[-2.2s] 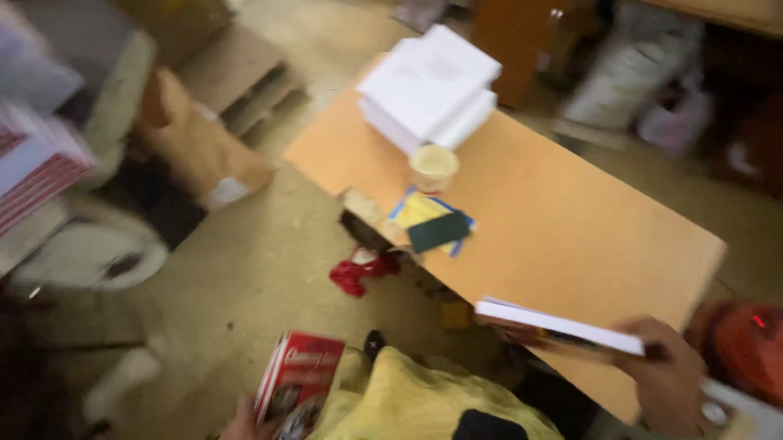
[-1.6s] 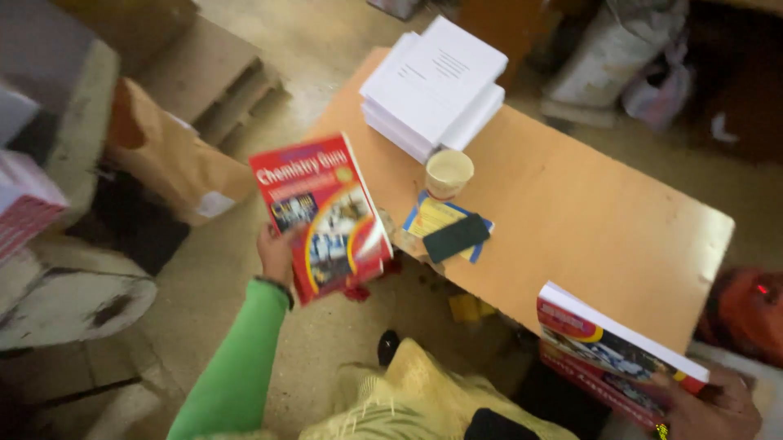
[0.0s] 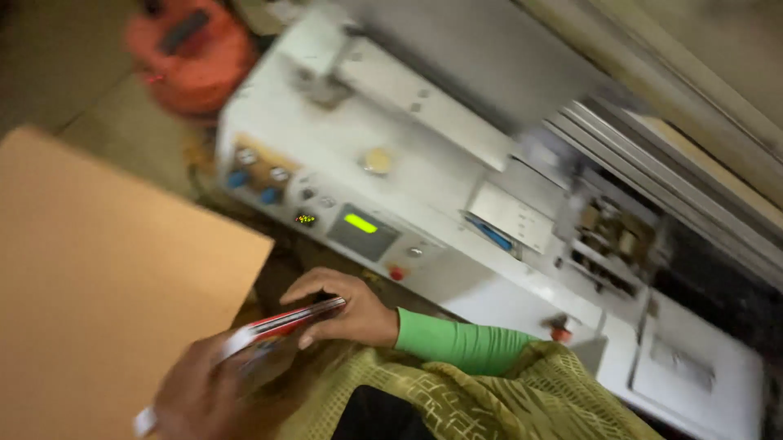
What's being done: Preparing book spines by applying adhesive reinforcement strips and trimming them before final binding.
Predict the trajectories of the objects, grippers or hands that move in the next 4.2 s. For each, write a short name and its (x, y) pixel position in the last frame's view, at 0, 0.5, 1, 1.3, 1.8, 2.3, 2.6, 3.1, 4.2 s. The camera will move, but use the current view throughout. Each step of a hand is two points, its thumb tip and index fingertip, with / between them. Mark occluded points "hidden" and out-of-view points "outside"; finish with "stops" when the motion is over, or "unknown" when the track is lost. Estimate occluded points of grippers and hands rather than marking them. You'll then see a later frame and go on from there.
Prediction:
single red-covered book: (251, 351) (176, 365) (114, 377) outside outside outside outside outside outside
blue utility knife: (492, 235) (500, 230) (469, 234) (393, 229) (108, 385) outside outside outside outside
right hand: (301, 345)/(286, 302) (513, 239)/(512, 232) (475, 246)/(479, 234) (400, 236)/(393, 219) (157, 355)/(151, 354) (78, 405)/(82, 399) (72, 406)/(72, 400) (60, 417)/(60, 406) (54, 422)/(47, 417)

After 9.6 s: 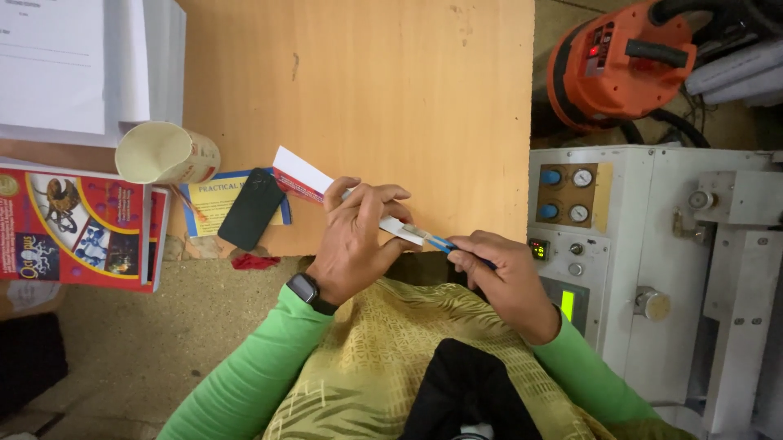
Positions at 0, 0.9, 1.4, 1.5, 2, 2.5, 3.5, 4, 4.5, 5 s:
blue utility knife: (449, 247) (449, 250) (452, 250) (457, 251) (451, 249) (454, 250) (453, 253) (469, 244) (429, 256) (467, 251)
right hand: (454, 253)/(443, 240) (455, 258)/(444, 245) (459, 256)/(448, 243) (464, 254)/(454, 241) (454, 255)/(445, 242) (461, 256)/(451, 245) (459, 258)/(449, 245) (457, 256)/(458, 245) (418, 254)/(414, 251) (470, 252)/(455, 248)

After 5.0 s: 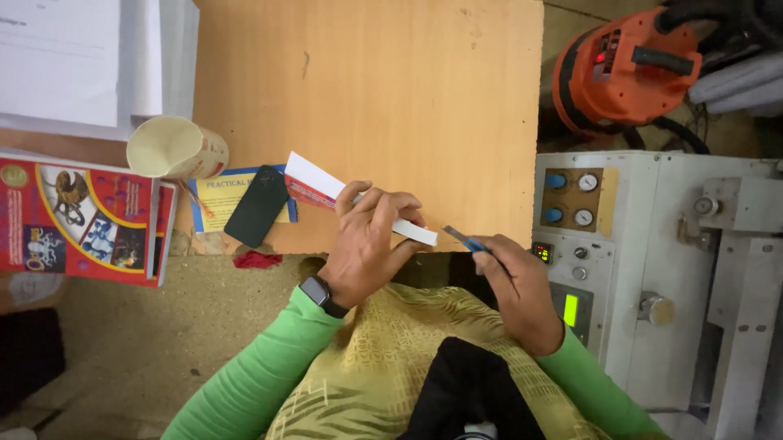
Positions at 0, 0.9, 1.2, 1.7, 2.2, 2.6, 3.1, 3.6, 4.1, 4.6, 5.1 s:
blue utility knife: (478, 249) (467, 250) (462, 248) (469, 248) (466, 248) (465, 248) (460, 249) (457, 247) (467, 250) stops
right hand: (481, 250)/(466, 246) (469, 254)/(458, 244) (467, 249)/(454, 237) (471, 250)/(461, 243) (469, 251)/(456, 239) (468, 250)/(457, 239) (458, 251)/(452, 238) (461, 251)/(448, 234) (472, 254)/(459, 239) (462, 254)/(450, 238) (469, 254)/(452, 238)

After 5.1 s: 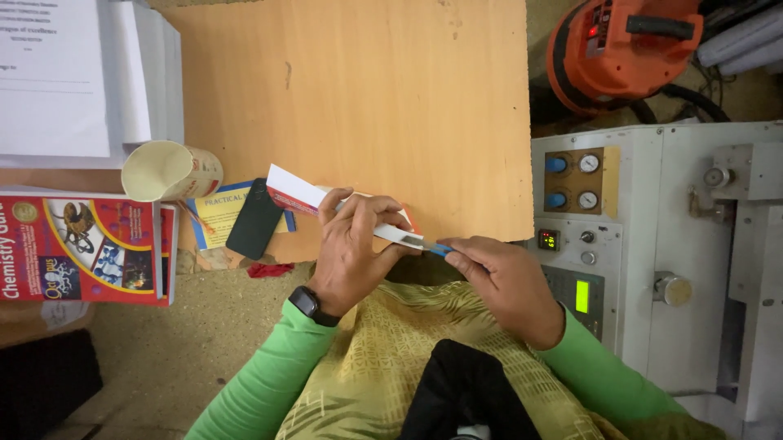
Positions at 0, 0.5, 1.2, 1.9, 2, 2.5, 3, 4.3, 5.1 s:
blue utility knife: (447, 252) (438, 255) (437, 233) (459, 249) (455, 251) (452, 244) stops
left hand: (419, 247)/(396, 222) (406, 237)/(395, 220) (416, 245)/(397, 219) stops
right hand: (451, 252)/(435, 238) (436, 259)/(425, 249) (420, 239)/(426, 248) (465, 247)/(447, 256) (461, 246)/(445, 257) (454, 235)/(438, 251) (448, 230)/(432, 250) (451, 235)/(434, 256) (450, 236)/(429, 246)

